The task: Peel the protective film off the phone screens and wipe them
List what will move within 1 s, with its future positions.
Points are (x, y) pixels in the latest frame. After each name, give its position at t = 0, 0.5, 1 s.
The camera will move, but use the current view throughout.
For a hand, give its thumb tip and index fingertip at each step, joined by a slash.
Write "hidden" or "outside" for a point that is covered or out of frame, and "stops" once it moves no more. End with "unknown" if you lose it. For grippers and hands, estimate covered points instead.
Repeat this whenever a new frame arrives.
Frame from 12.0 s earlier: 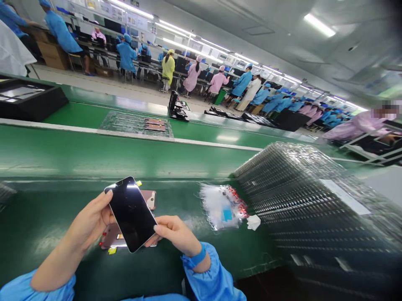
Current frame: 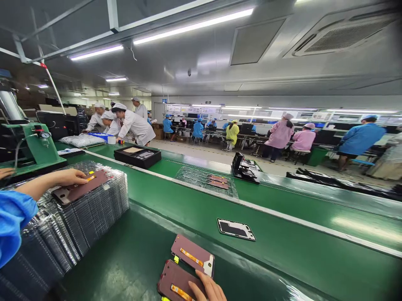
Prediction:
phone screen with maroon backing: (82, 186) (127, 220) (181, 260)

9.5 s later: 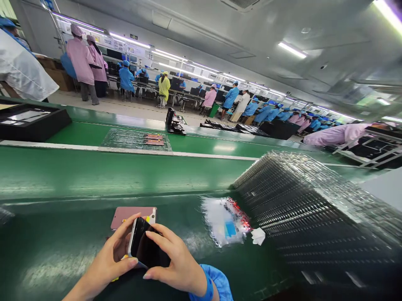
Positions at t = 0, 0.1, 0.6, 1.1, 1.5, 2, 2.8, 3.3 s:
phone screen with maroon backing: (147, 244) (147, 244) (147, 245) (146, 246) (146, 247) (145, 253) (138, 238) (151, 211)
black and white phone frame: (142, 244) (142, 244) (142, 245) (141, 246) (141, 246) (140, 253) (138, 238) (151, 211)
left hand: (136, 255)/(139, 216) (136, 254)/(139, 216) (138, 255)/(139, 217) (137, 253)/(139, 217) (137, 257)/(139, 218) (135, 264)/(138, 221) (122, 207)/(137, 209) (146, 245)/(137, 260)
right hand: (142, 287)/(146, 233) (143, 287)/(145, 233) (141, 288)/(145, 234) (141, 293)/(146, 234) (140, 292)/(145, 235) (140, 299)/(144, 238) (158, 239)/(146, 241) (165, 228)/(157, 228)

